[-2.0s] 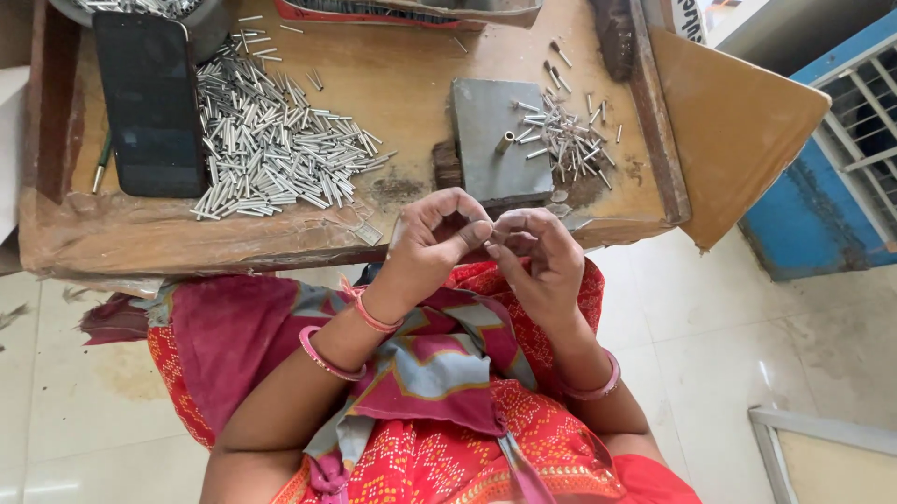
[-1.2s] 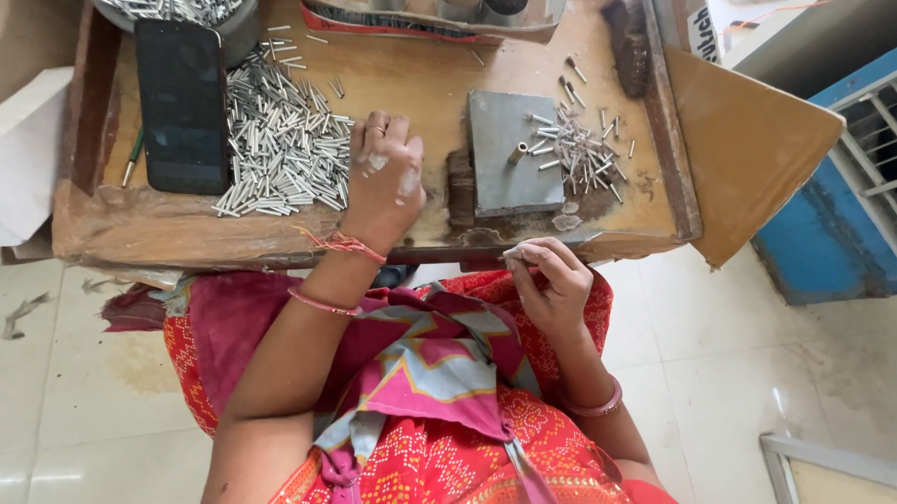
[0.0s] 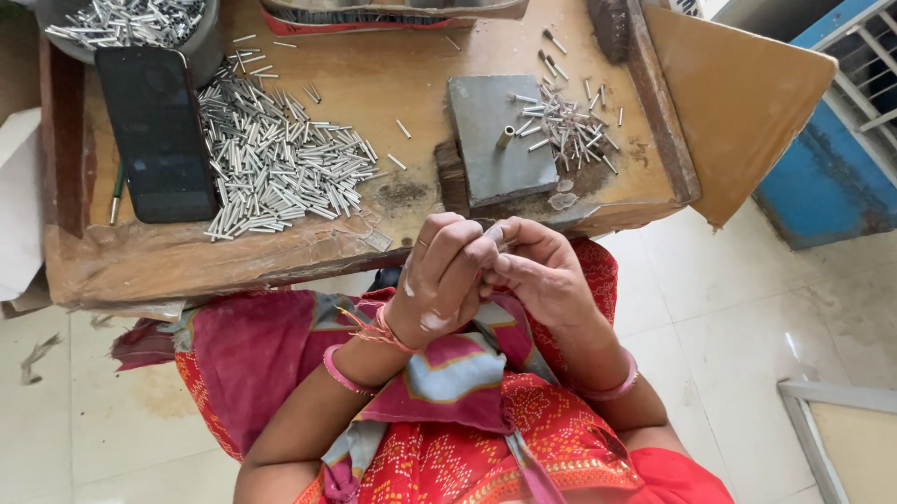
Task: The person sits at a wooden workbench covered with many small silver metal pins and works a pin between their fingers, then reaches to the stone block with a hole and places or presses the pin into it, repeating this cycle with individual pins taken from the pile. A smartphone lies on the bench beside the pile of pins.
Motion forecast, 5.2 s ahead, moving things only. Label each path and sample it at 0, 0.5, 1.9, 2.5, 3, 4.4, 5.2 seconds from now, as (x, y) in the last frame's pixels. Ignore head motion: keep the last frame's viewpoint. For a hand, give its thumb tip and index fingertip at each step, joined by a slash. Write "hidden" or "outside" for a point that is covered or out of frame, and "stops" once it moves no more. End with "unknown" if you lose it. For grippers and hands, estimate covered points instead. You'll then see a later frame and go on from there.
small silver metal pin: hidden (496, 248) (501, 256) (501, 257) (504, 258) (482, 233) (438, 209)
left hand: (482, 265)/(491, 236) (489, 258)/(486, 250) (497, 262)/(485, 258) (494, 266)/(483, 260) (494, 262)/(487, 259) (476, 234)/(464, 238) (428, 215)/(417, 224)
right hand: (507, 255)/(498, 233) (519, 255)/(520, 248) (516, 256)/(521, 251) (511, 262)/(511, 254) (505, 268)/(515, 227) (445, 353)/(436, 338) (430, 343)/(423, 333)

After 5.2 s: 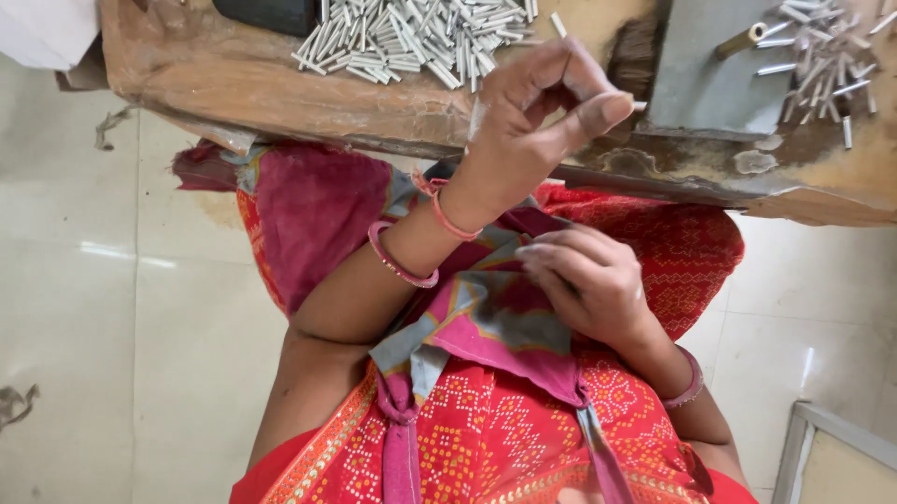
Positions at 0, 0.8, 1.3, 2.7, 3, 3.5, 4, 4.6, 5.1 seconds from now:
small silver metal pin: (638, 105) (633, 46) hidden hidden hidden hidden hidden hidden hidden
small silver metal pin: (558, 25) (558, 25) (558, 25) (558, 25) (558, 25) (558, 25) hidden hidden (665, 178)
left hand: (619, 111)/(594, 117) (601, 56)/(587, 54) (592, 84)/(615, 52) (674, 179)/(699, 166) (653, 148)/(650, 146) (621, 93)/(634, 82) (603, 113)/(632, 94) (667, 191)/(718, 176) (650, 206)/(702, 201)
right hand: (532, 265)/(530, 253) (653, 55)/(657, 37) (683, 76)/(686, 57) (690, 169)/(675, 168) (660, 175)/(684, 165) (672, 175)/(686, 165) (669, 175)/(679, 168) (699, 177)/(692, 173) (680, 209)/(695, 193)

